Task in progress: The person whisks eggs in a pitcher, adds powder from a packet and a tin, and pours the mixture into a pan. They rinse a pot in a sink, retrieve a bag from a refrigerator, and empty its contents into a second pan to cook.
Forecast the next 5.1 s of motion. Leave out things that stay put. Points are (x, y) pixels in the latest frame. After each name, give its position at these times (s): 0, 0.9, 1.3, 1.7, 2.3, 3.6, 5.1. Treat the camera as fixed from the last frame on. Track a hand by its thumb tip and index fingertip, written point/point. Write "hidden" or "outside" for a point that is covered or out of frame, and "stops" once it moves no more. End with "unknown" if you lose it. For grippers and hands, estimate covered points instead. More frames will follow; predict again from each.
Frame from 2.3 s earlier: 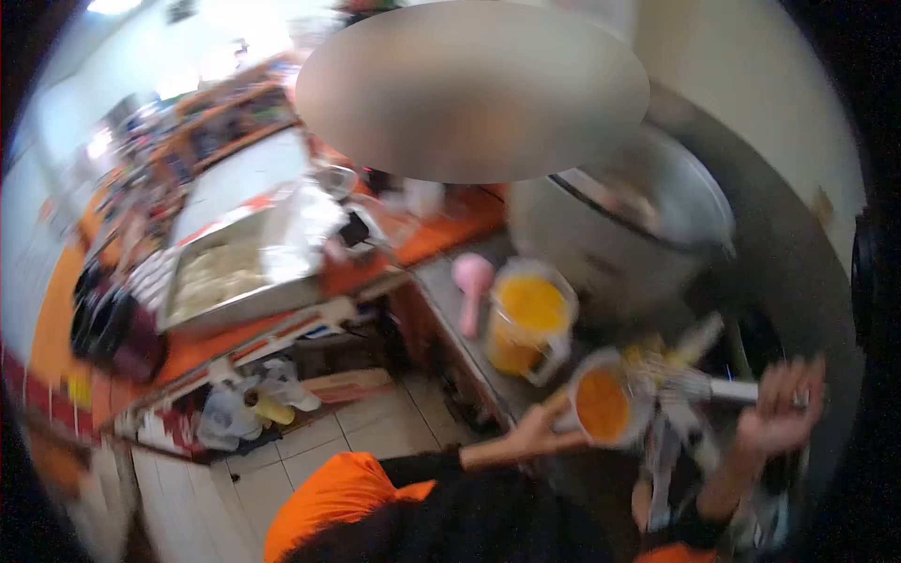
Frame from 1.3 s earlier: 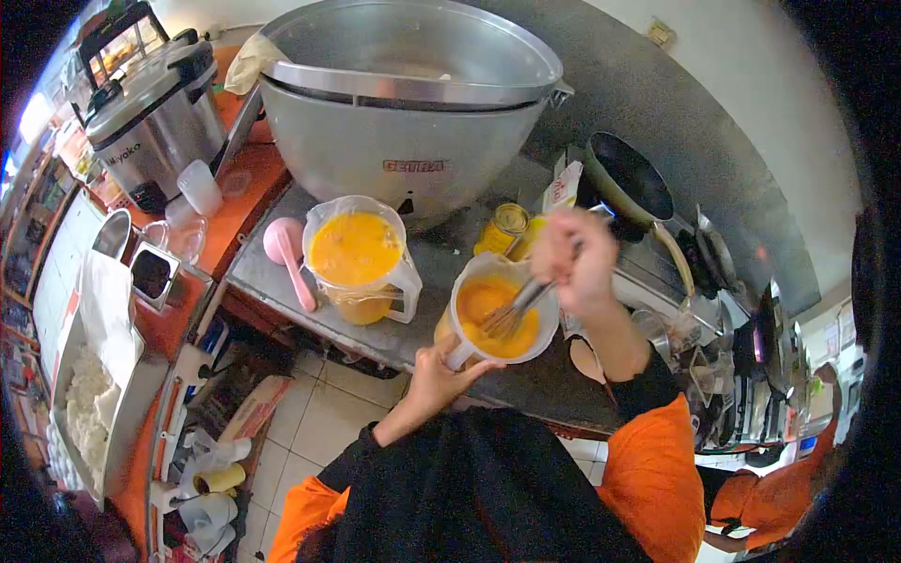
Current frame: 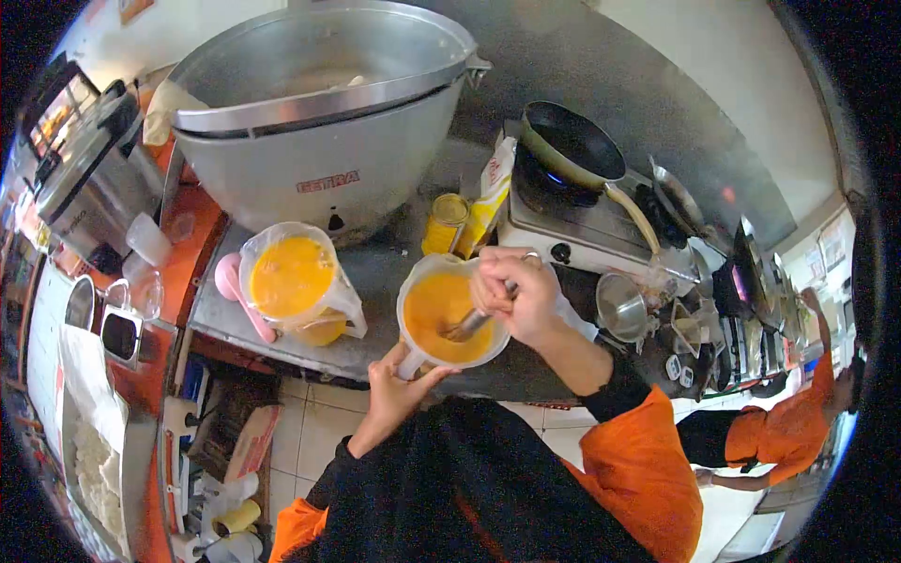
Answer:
translucent plastic pitcher of beaten eggs: (450, 315) (453, 314) (444, 315) (436, 322) (435, 310) (437, 302) (437, 302)
steel balloon whisk: (480, 315) (509, 302) (474, 308) (538, 299) (491, 255) stops
small plastic packet of white powder: (534, 289) (534, 289) (534, 289) (534, 289) (503, 289) (538, 300) (506, 306)
left hand: (452, 364)/(431, 344) (452, 366)/(429, 350) (445, 369)/(420, 359) (444, 358)/(420, 345) (439, 357)/(416, 346) (572, 358)/(551, 336) (373, 356)/(369, 364)
right hand: (499, 254)/(511, 287) (552, 232)/(564, 275) (482, 249)/(494, 280) (529, 234)/(538, 265) (537, 220)/(522, 213) (566, 328)/(562, 303) (515, 327)/(526, 302)

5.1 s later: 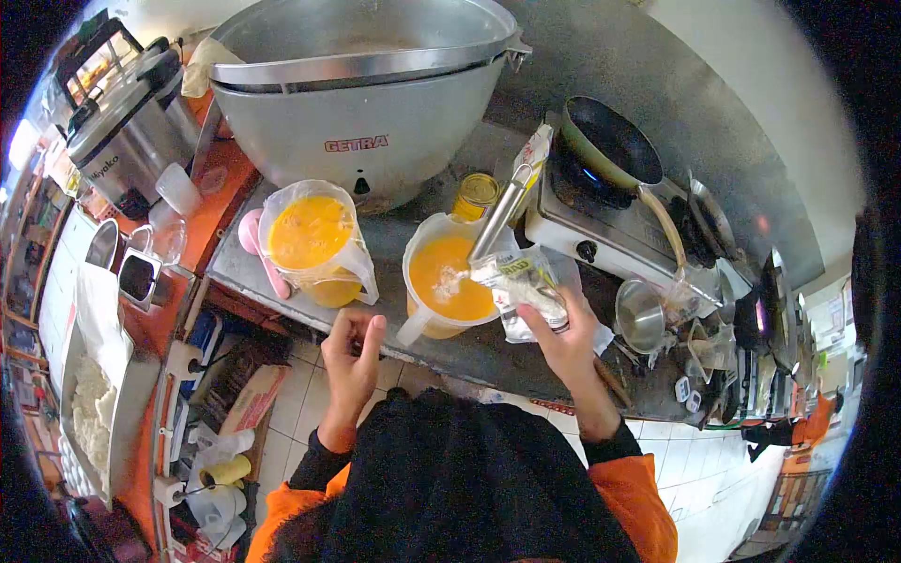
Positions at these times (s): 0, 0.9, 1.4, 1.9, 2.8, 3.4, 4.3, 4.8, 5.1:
translucent plastic pitcher of beaten eggs: (450, 279) (448, 287) (433, 263) stops
yellow tin of powder: (473, 198) (477, 195) (509, 245) (509, 309) (497, 326) stops
round gold tin lid: (479, 189) (476, 187) (507, 241) (532, 303) (526, 347) stops
small metal spoon: hidden hidden hidden (520, 303) (520, 317) (514, 320) (459, 252) (544, 294) (518, 325)
left hand: (377, 321)/(372, 328) (439, 337)/(418, 353) (426, 317)/(396, 318) (528, 333)/(502, 294) (499, 365)/(477, 318) (490, 372)/(481, 323) (431, 362)/(428, 357) (404, 346)/(399, 345) (410, 343)/(404, 346)
right hand: (525, 312)/(540, 289) (484, 229)/(496, 201) (501, 260)/(523, 256) (532, 333)/(546, 322) (536, 299)/(528, 301) (524, 327)/(526, 318) (493, 261)/(490, 250) (571, 297)/(570, 289) (528, 329)/(526, 322)

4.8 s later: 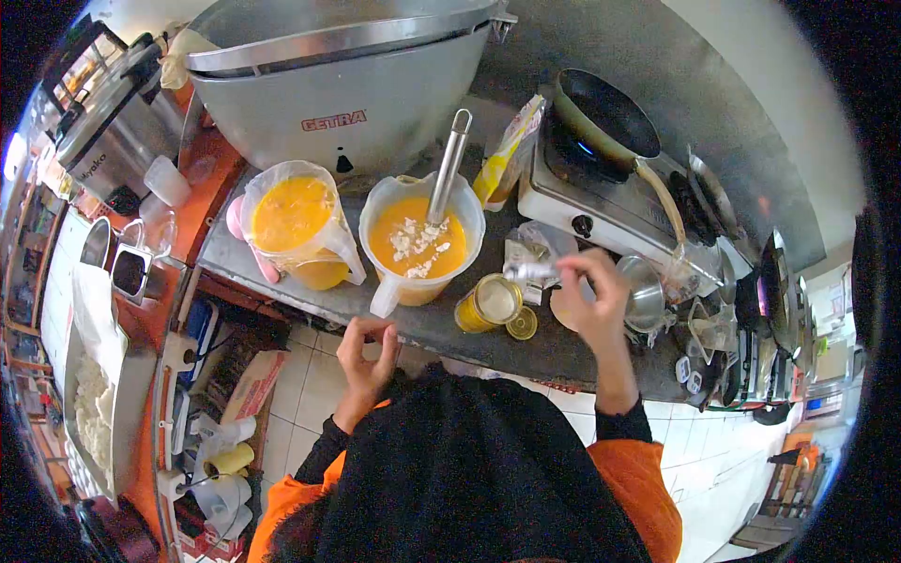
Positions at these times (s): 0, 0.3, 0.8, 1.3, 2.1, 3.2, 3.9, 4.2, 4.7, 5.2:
translucent plastic pitcher of beaten eggs: (420, 239) (420, 239) (420, 239) (420, 238) (409, 256) (403, 268) stops
steel balloon whisk: (448, 175) (448, 175) (448, 175) (448, 175) (446, 230) (411, 253) (445, 248) (421, 253) (440, 244) (440, 245)
small metal spoon: (534, 270) (509, 303) (510, 239) (509, 248) (492, 308) hidden hidden hidden hidden hidden
left hand: (391, 327)/(386, 326) (397, 324)/(391, 326) (400, 313)/(368, 301) (415, 288)/(403, 304) (412, 308)/(405, 319) (412, 311)/(406, 320) (408, 316)/(404, 315) (409, 313)/(405, 306) (410, 311)/(406, 307) (410, 310)/(400, 316)
right hand: (563, 273)/(562, 264) (519, 306)/(517, 299) (548, 247)/(545, 238) (552, 261)/(549, 252) (489, 103)/(509, 180) (398, 209)/(430, 229) (498, 99)/(505, 171) (447, 179)/(448, 217) (436, 199)/(455, 217) (460, 173)/(481, 202)

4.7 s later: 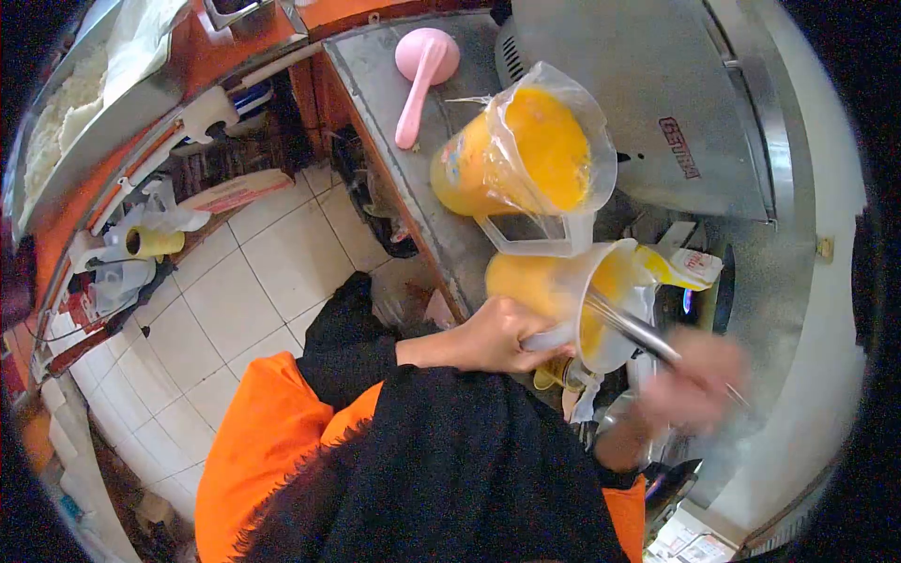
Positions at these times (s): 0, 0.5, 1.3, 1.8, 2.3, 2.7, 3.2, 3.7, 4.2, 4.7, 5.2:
translucent plastic pitcher of beaten eggs: (566, 298) (569, 298) (573, 299) (577, 300) (581, 299) (580, 301) (585, 299) (589, 303) (587, 303) stops
steel balloon whisk: (636, 332) (637, 334) (616, 320) (620, 322) (649, 340) (663, 375) (651, 356) (642, 343) (633, 341) (615, 329) (628, 324)
right hand: (696, 334)/(689, 356) (726, 347)/(712, 374) (681, 315)/(682, 340) (695, 342)/(695, 353) (716, 375)/(709, 389) (719, 416)/(718, 418) (703, 347)/(702, 371) (676, 330)/(666, 346) (674, 355)/(661, 375) (662, 354)/(656, 354) (660, 316)/(659, 334)

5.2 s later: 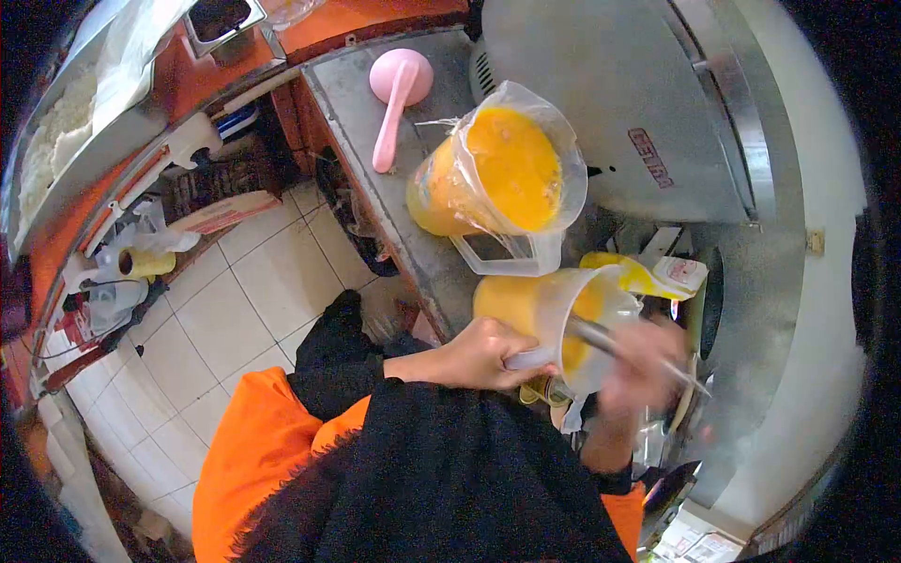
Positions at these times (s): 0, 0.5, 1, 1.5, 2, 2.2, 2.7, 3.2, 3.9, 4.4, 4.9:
steel balloon whisk: (602, 339) (633, 359) (650, 377) (662, 391) (634, 371) (604, 339) (619, 349) (653, 364) (622, 358) (609, 357) (601, 343)
right hand: (635, 330)/(635, 349) (694, 365)/(690, 374) (686, 395)/(695, 407) (692, 399)/(694, 410) (648, 344)/(650, 356) (638, 337)/(635, 351) (664, 337)/(670, 361) (688, 331)/(685, 356) (698, 361)/(693, 382) (660, 350)/(655, 374) (676, 362)/(667, 383)

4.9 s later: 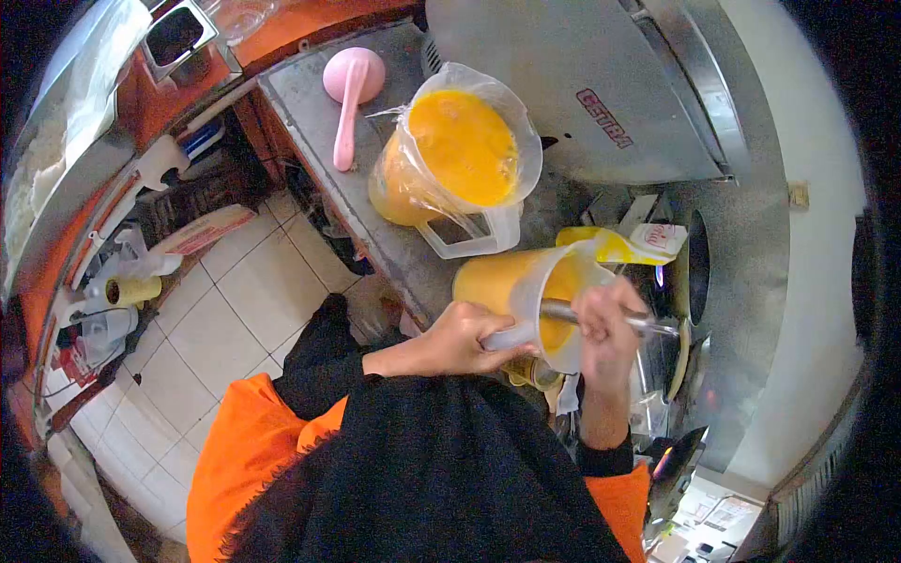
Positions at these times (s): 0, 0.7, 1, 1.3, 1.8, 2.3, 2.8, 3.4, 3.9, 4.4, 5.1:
translucent plastic pitcher of beaten eggs: (531, 298) (565, 296) (645, 319) (715, 363) (745, 350) (721, 288) (723, 297) (728, 311) (729, 310) (728, 305) (736, 350)
steel balloon whisk: (574, 314) (725, 370) (782, 400) (793, 412) (790, 390) (777, 371) (768, 374) (749, 368) (746, 368) (746, 373) (750, 374)
left hand: (530, 355)/(506, 349) (552, 313)/(518, 318) (645, 297)/(624, 293) (748, 331)/(732, 323) (793, 334)/(783, 319) (772, 280)/(756, 263) (769, 291)/(755, 278) (773, 307)/(763, 294) (773, 306)/(765, 295) (773, 301)/(764, 290) (783, 319)/(772, 324)
right hand: (656, 325)/(650, 349) (803, 389)/(784, 412) (829, 422)/(806, 440) (827, 428)/(810, 440) (813, 407)/(803, 413) (796, 389)/(792, 390) (785, 391)/(781, 392) (768, 385)/(764, 384) (762, 385)/(760, 382) (761, 390)/(759, 388) (766, 392)/(761, 391)

